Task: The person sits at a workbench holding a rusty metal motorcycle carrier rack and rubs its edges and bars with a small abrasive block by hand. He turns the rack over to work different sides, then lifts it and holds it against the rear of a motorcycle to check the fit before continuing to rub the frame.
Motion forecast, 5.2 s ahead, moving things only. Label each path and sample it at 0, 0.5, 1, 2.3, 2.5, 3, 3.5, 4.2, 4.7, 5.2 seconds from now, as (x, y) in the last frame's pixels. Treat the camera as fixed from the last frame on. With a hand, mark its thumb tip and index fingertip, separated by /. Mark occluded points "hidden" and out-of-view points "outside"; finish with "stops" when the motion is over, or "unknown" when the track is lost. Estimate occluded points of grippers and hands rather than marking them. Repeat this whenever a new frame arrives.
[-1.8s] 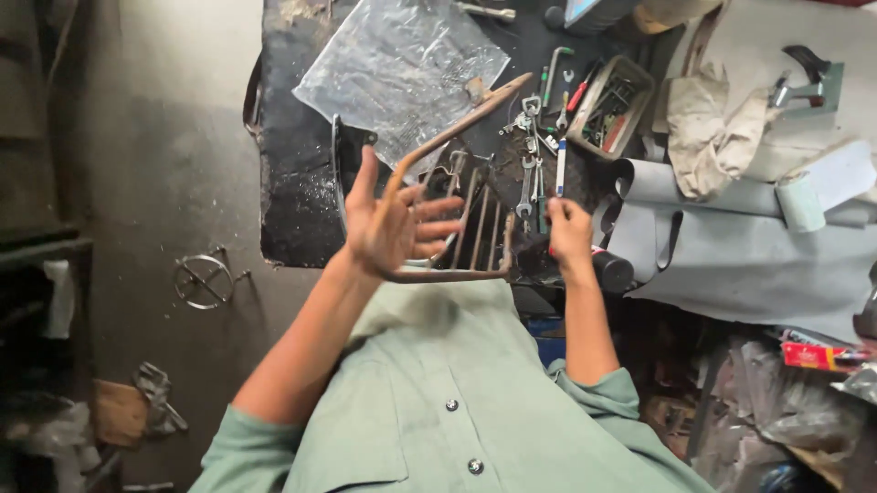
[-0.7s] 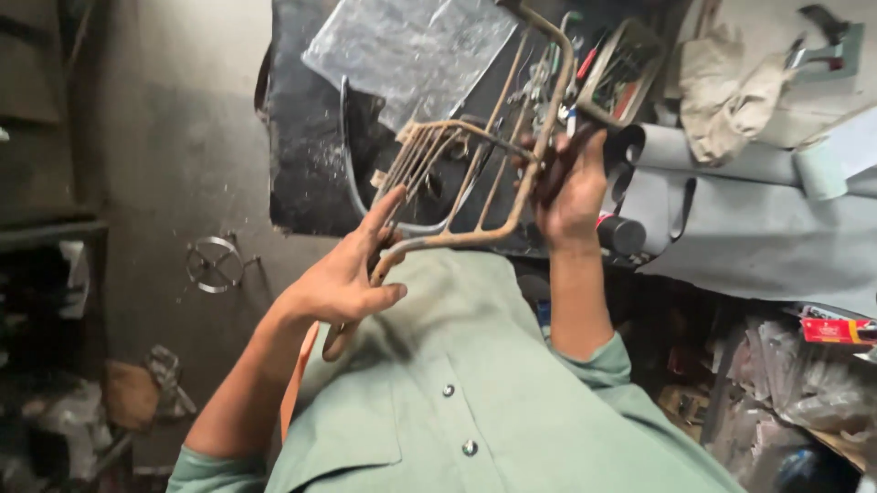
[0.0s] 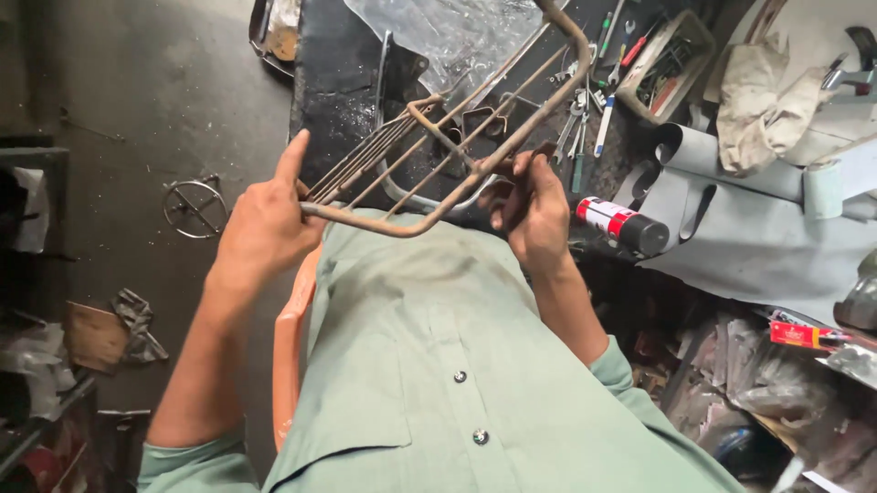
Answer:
rusty metal carrier rack: (436, 141) (406, 134) (430, 157) (408, 139) (412, 143) (404, 136) (403, 125) (408, 141) (407, 131) (405, 138)
small dark brown abrasive block: (522, 189) (527, 212) (383, 292) (516, 131) (469, 178) (471, 159) (529, 97) (476, 164) (540, 102) (466, 162)
left hand: (312, 217)/(301, 133) (313, 182)/(288, 100) (336, 188)/(323, 124) (333, 172)/(308, 160) (330, 167)/(309, 161) (324, 158)/(305, 165) (322, 161)/(306, 167) (325, 155)/(303, 154) stops
right hand: (552, 156)/(518, 174) (567, 191)/(526, 198) (400, 265)/(407, 275) (514, 146)/(507, 123) (492, 167)/(481, 153) (500, 155)/(486, 137) (517, 139)/(502, 122) (478, 173)/(468, 157) (534, 140)/(518, 116) (479, 160)/(468, 144)

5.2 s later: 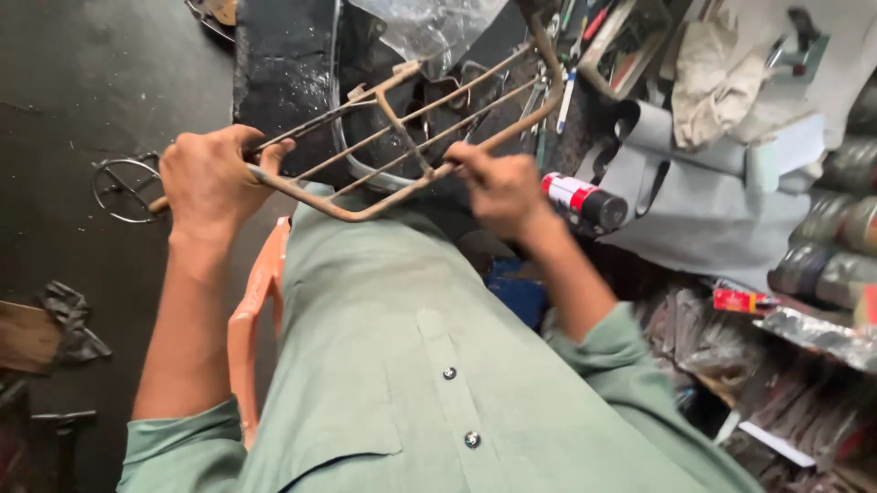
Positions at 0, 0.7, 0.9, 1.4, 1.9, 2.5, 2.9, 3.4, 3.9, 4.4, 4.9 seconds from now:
small dark brown abrasive block: (458, 160) (497, 135) (446, 168) (548, 82) (465, 143) (446, 136) (536, 60) (456, 135) (547, 79) (492, 110) (445, 164)
left hand: (287, 143)/(261, 137) (289, 144)/(259, 134) (283, 137)/(253, 132) (284, 141)/(255, 137) (292, 142)/(263, 136) (283, 151)/(255, 148) (283, 159)/(255, 156) (280, 169)/(251, 162) (281, 172)/(254, 172) (284, 172)/(251, 167) (293, 176)/(260, 181)
right hand: (472, 159)/(462, 141) (487, 156)/(476, 140) (470, 151)/(466, 141) (453, 189)/(442, 178) (458, 163)/(452, 149) (489, 128)/(488, 120) (496, 132)/(485, 114) (469, 124)/(455, 114) (547, 79)/(534, 67) (507, 117)/(494, 114) (448, 173)/(438, 164)

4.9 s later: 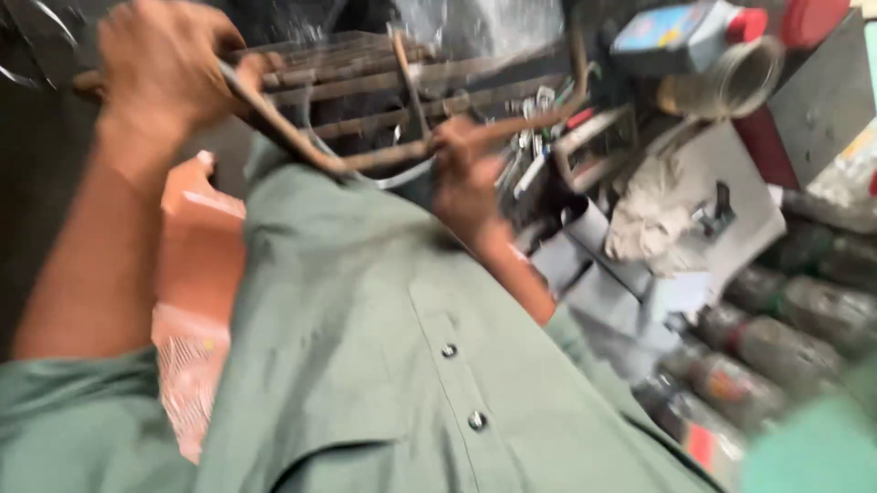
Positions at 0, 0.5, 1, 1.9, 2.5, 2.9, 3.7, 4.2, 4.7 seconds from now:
rusty metal carrier rack: (393, 89) (402, 76) (407, 92) (407, 66) (439, 54) (445, 34) (439, 40) (460, 11) (457, 22)
small dark brown abrasive block: (444, 138) (651, 149) (607, 131) (582, 146) (449, 112) (460, 78) (400, 118) (482, 81) (422, 90)
left hand: (280, 74)/(240, 59) (292, 65)/(252, 44) (285, 69)/(259, 41) (303, 58)/(268, 39) (323, 34)/(291, 24) (325, 17)/(290, 13) (321, 1)/outside outside outside
right hand: (442, 149)/(438, 134) (658, 161)/(669, 133) (640, 126)/(625, 109) (594, 149)/(589, 141) (469, 129)/(468, 101) (480, 93)/(476, 59) (420, 114)/(419, 95) (461, 88)/(456, 76) (439, 93)/(432, 78)

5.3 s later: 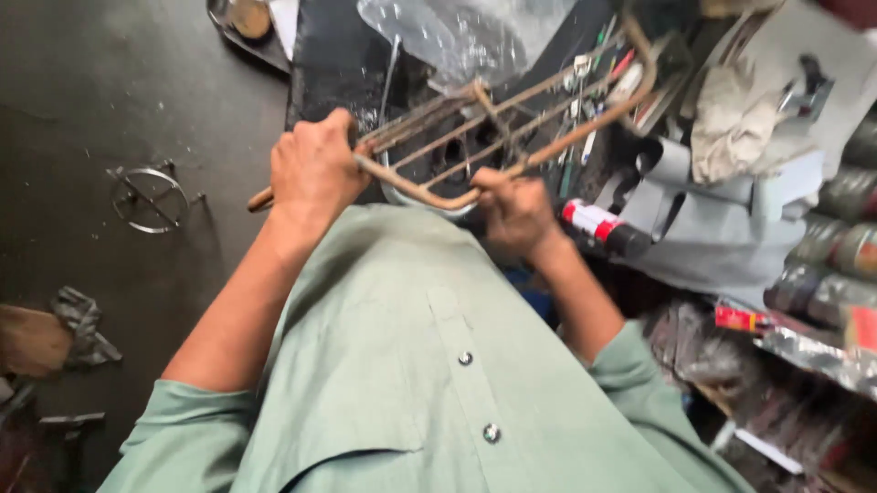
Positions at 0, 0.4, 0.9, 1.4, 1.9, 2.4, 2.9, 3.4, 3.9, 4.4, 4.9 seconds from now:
rusty metal carrier rack: (480, 123) (480, 111) (490, 126) (490, 124) (489, 120) (487, 136) (488, 118) (487, 122) (492, 127) (498, 94) (485, 84)
small dark brown abrasive block: (481, 186) (452, 195) (481, 191) (515, 173) (458, 200) (451, 214) (498, 180) (497, 180) (460, 204) (516, 212) (506, 194)
left hand: (369, 140)/(343, 133) (373, 145)/(347, 127) (381, 141)/(356, 118) (386, 150)/(358, 117) (382, 142)/(359, 112) (384, 145)/(359, 117) (385, 146)/(361, 122) (380, 140)/(356, 115) (387, 135)/(363, 104) (401, 132)/(368, 92) (396, 118)/(364, 78)
right hand: (481, 182)/(477, 170) (454, 198)/(449, 190) (498, 190)/(499, 173) (520, 194)/(502, 181) (456, 204)/(455, 191) (474, 203)/(466, 197) (496, 182)/(497, 169) (479, 204)/(470, 189) (459, 214)/(454, 200) (530, 209)/(514, 192) (500, 193)/(502, 184)

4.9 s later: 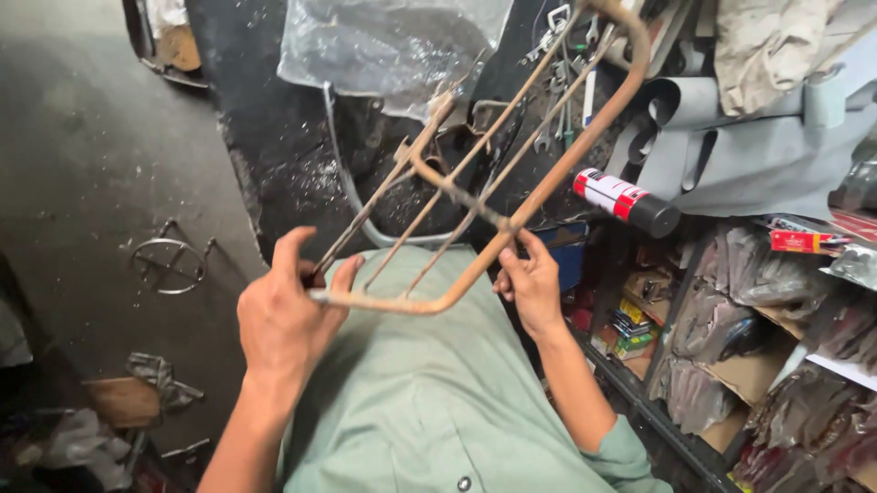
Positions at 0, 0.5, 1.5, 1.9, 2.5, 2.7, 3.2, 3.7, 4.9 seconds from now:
rusty metal carrier rack: (449, 185) (453, 161) (468, 230) (466, 234) (476, 235) (471, 231) (471, 235) (466, 239) (467, 219)
small dark brown abrasive block: (513, 246) (500, 234) (591, 232) (584, 187) (604, 166) (538, 214) (540, 199) (576, 190) (547, 187)
left hand: (358, 265)/(313, 234) (368, 270)/(321, 246) (388, 279)/(360, 274) (385, 285)/(359, 283) (380, 275)/(360, 286) (376, 273)/(354, 285) (376, 271)/(351, 281) (368, 267)/(340, 274) (365, 250)/(341, 256)
right hand: (504, 253)/(507, 230) (507, 244)/(502, 229) (597, 240)/(591, 223) (592, 203)/(581, 180) (597, 174)/(590, 164) (535, 223)/(533, 211) (573, 198)/(571, 194) (573, 195)/(554, 184) (556, 196)/(539, 178)

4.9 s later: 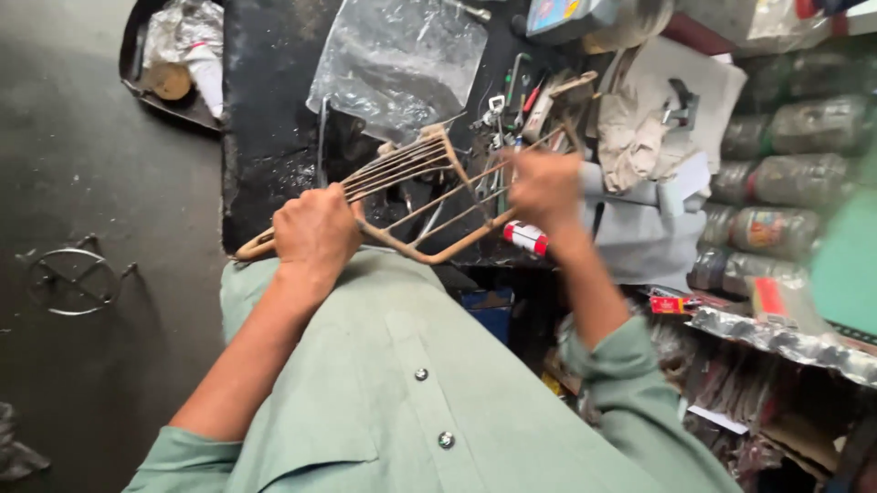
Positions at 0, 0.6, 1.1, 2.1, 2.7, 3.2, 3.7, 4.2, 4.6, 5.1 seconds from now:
small dark brown abrasive block: (506, 160) (474, 179) (557, 138) (533, 139) (425, 195) (404, 217) (439, 202) (449, 193) (409, 218) (414, 222)
left hand: (356, 203)/(332, 208) (358, 207)/(335, 213) (358, 207)/(339, 215) (367, 213)/(343, 223) (370, 209)/(345, 217) (367, 205)/(348, 215) (371, 203)/(352, 213) (369, 209)/(349, 219) (372, 203)/(350, 211) (370, 204)/(353, 213)
right hand: (512, 166)/(500, 154) (485, 177)/(479, 169) (562, 129)/(566, 127) (552, 136)/(559, 129) (433, 216)/(425, 193) (410, 226)/(405, 214) (440, 209)/(435, 200) (455, 197)/(448, 192) (411, 233)/(408, 218) (416, 232)/(410, 220)

